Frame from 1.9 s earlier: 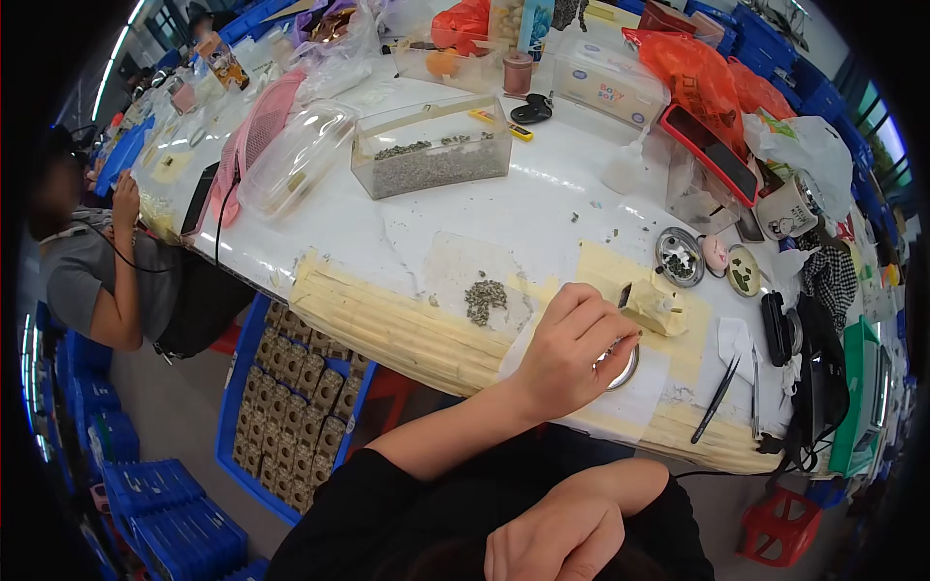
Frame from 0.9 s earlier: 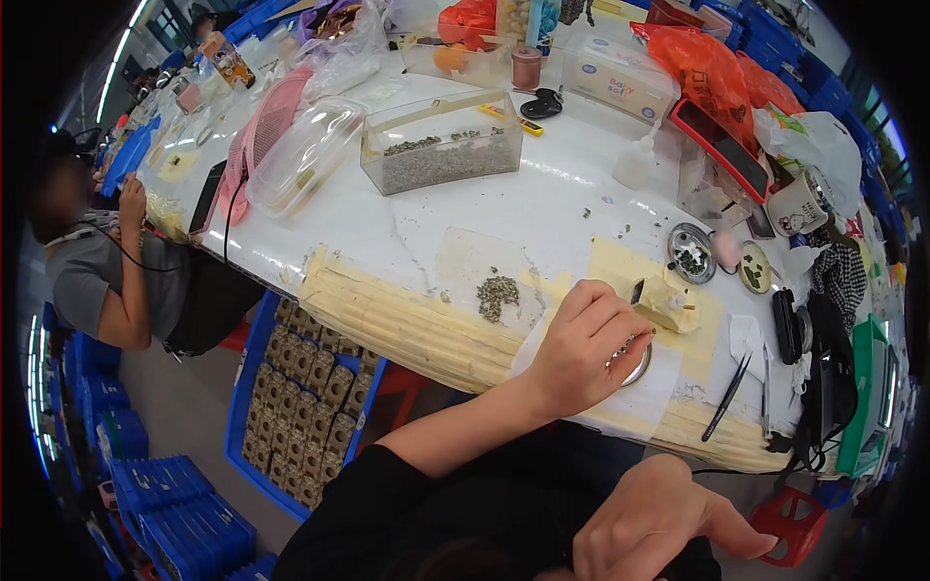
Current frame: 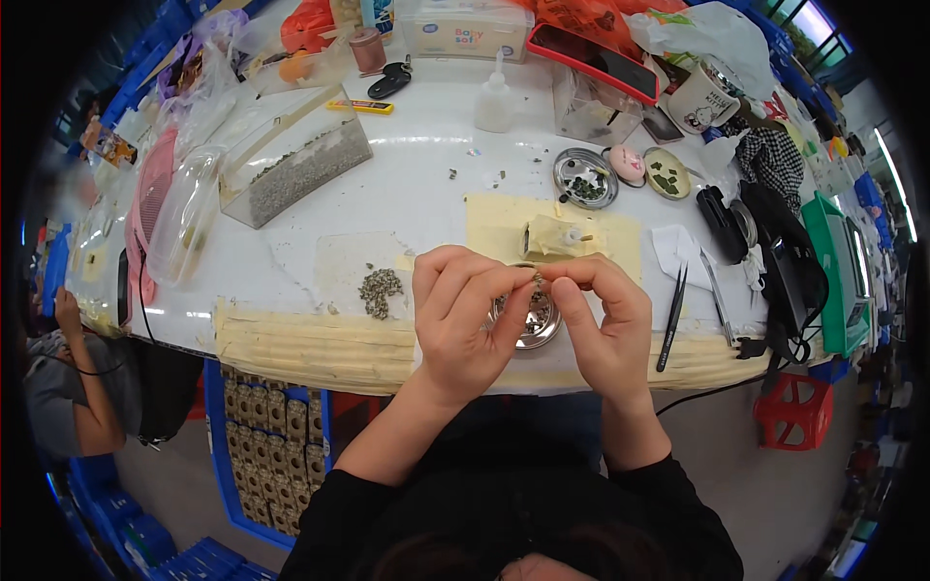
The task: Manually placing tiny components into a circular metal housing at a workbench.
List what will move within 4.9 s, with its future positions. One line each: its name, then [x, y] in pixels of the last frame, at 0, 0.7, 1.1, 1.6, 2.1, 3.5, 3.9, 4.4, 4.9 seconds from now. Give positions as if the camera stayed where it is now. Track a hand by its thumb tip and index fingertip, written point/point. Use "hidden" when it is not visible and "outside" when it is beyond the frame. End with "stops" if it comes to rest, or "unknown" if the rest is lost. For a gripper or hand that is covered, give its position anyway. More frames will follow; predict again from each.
right hand: [552, 283]/[549, 273] [547, 287]/[555, 267] [542, 296]/[548, 277] [542, 298]/[546, 275] [546, 302]/[554, 278] [539, 305]/[545, 281] [550, 302]/[558, 279] [552, 299]/[556, 281] [542, 298]/[553, 286]

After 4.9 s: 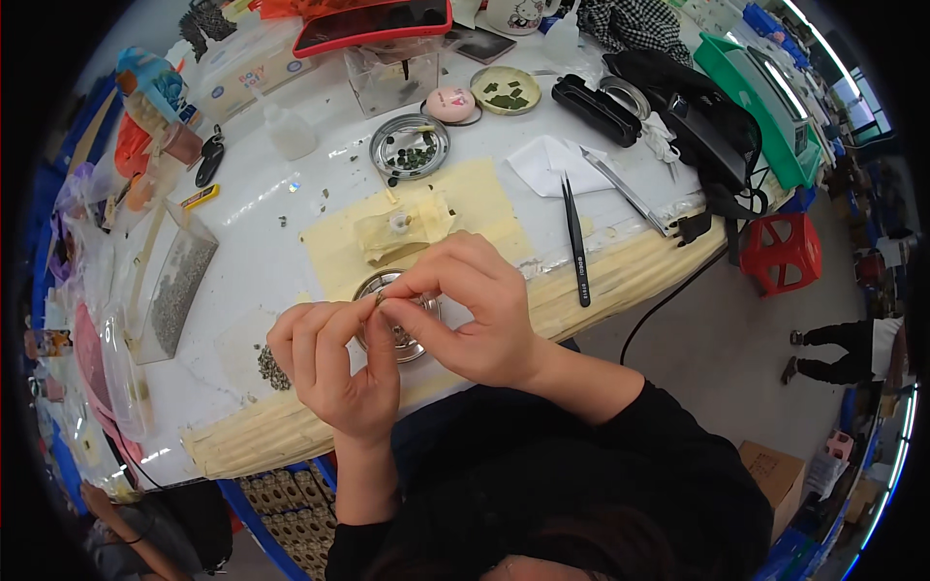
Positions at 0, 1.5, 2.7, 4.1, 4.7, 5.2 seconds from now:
tiny metal component: [379, 296] [384, 291] hidden [429, 340] [428, 322] [437, 338]
right hand: [396, 307]/[396, 290] [400, 300]/[397, 282] [367, 53]/outside [432, 328]/[431, 343] [435, 325]/[438, 316] [445, 324]/[435, 331]

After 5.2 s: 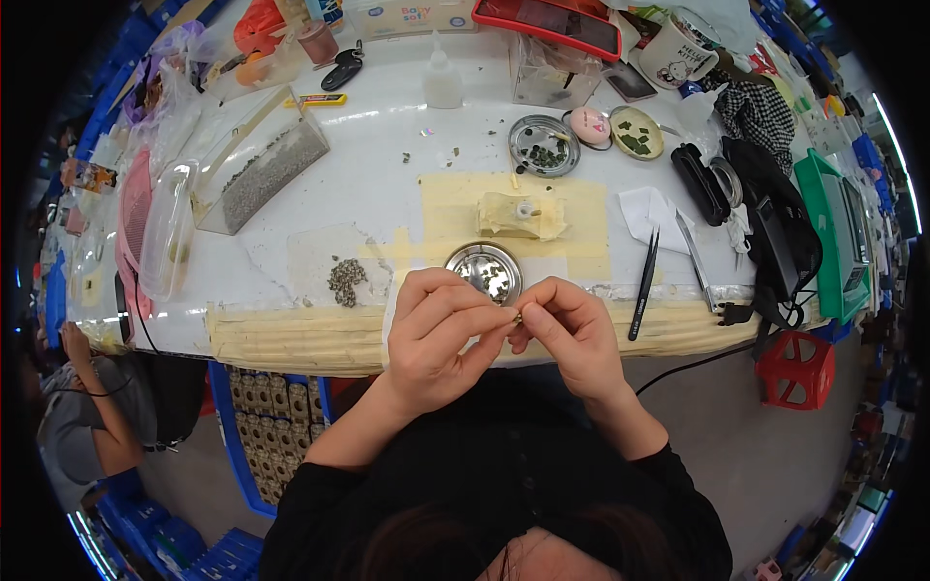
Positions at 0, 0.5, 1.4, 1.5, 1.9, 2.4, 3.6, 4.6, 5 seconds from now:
tiny metal component: [519, 317] [472, 268] hidden hidden hidden hidden hidden hidden hidden
tiny metal component: hidden hidden hidden hidden [360, 274] [412, 262] [495, 286] [502, 293] [505, 298]
left hand: [498, 319]/[503, 312] [459, 281]/[463, 268] [359, 290]/[346, 285] [358, 292]/[346, 287] [351, 276]/[342, 270] [398, 272]/[411, 244] [482, 298]/[478, 279] [490, 297]/[489, 282] [489, 306]/[491, 289]
right hand: [531, 308]/[517, 310] [571, 297]/[560, 295] [550, 299]/[540, 301] [548, 297]/[539, 299] [548, 301]/[540, 300] [518, 308]/[515, 299] [507, 292]/[505, 277] [508, 302]/[501, 289] [507, 304]/[508, 298]

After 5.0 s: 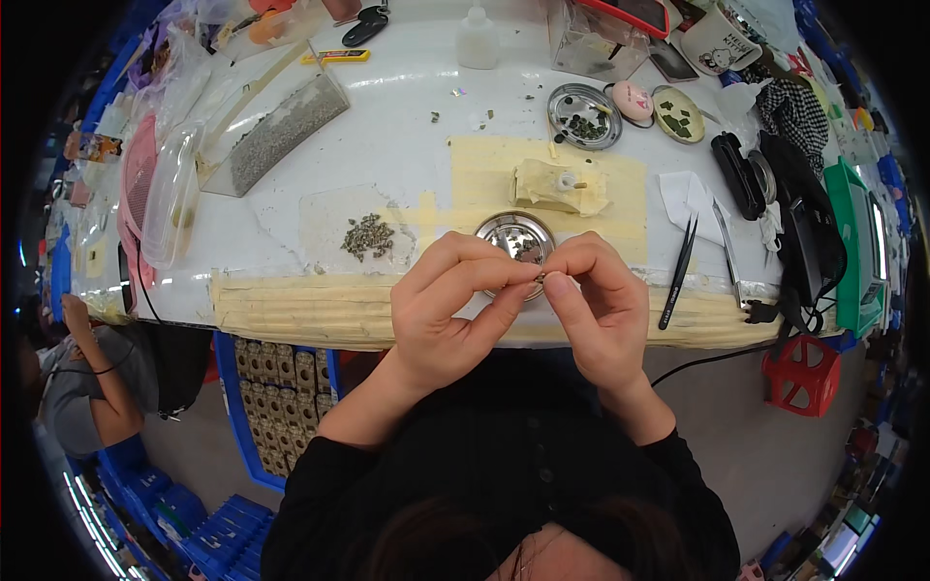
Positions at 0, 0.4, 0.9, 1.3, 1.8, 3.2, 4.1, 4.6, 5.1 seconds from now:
tiny metal component: [541, 276] [536, 270] [538, 266] [529, 228] stops
thin glue needle with yellow handle: [580, 184] [580, 184] [580, 184] [580, 184] [597, 212] [581, 225] [595, 199] [597, 189] [600, 179]
left hand: [522, 283]/[528, 265] [520, 277]/[523, 261] [522, 278]/[526, 260] [512, 238]/[516, 223] stops
right hand: [542, 283]/[543, 276] [540, 272]/[550, 262] [542, 267]/[550, 262] [596, 193]/[604, 173] [605, 208]/[610, 201] [604, 218]/[594, 206] [600, 192]/[614, 192] unknown

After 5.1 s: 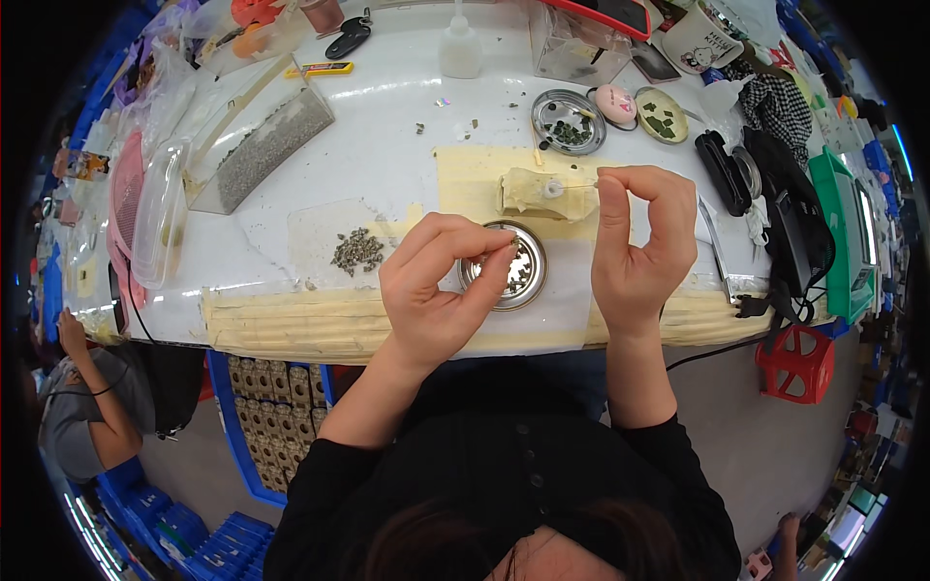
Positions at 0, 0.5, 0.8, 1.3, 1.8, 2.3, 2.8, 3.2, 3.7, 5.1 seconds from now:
tiny metal component: [516, 240] [518, 248] [523, 252] [529, 259] [527, 249] [527, 246] [530, 259] [521, 251] stops
thin glue needle with yellow handle: [586, 186] [567, 188] stops
left hand: [502, 250]/[502, 235] [503, 255]/[506, 236] [509, 259]/[513, 240] [512, 264]/[519, 248] [509, 259]/[515, 244] [510, 258]/[513, 241] [514, 266]/[518, 249] [506, 257]/[507, 242] stops
right hand: [596, 180]/[608, 180] [548, 249]/[529, 240] [535, 255]/[516, 253] [532, 260]/[525, 256] [527, 264]/[538, 255] [529, 263]/[537, 242] [535, 257]/[522, 258] [537, 276]/[533, 251] [544, 276]/[534, 248] [522, 275]/[527, 251]

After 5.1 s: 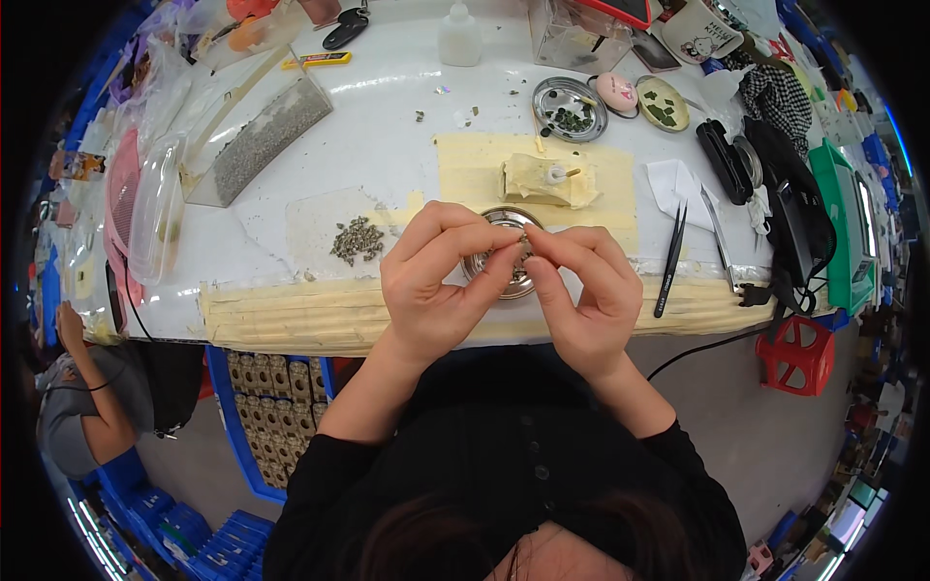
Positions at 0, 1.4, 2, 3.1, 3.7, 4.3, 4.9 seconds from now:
thin glue needle with yellow handle: [571, 171] [571, 171] [571, 171] [571, 171] [571, 171] [569, 170] [571, 230]
right hand: [526, 262]/[530, 237] [527, 264]/[522, 239] [529, 260]/[530, 237] [528, 256]/[522, 243] [532, 254]/[536, 226] [573, 181]/[582, 165] [600, 223]/[583, 212]

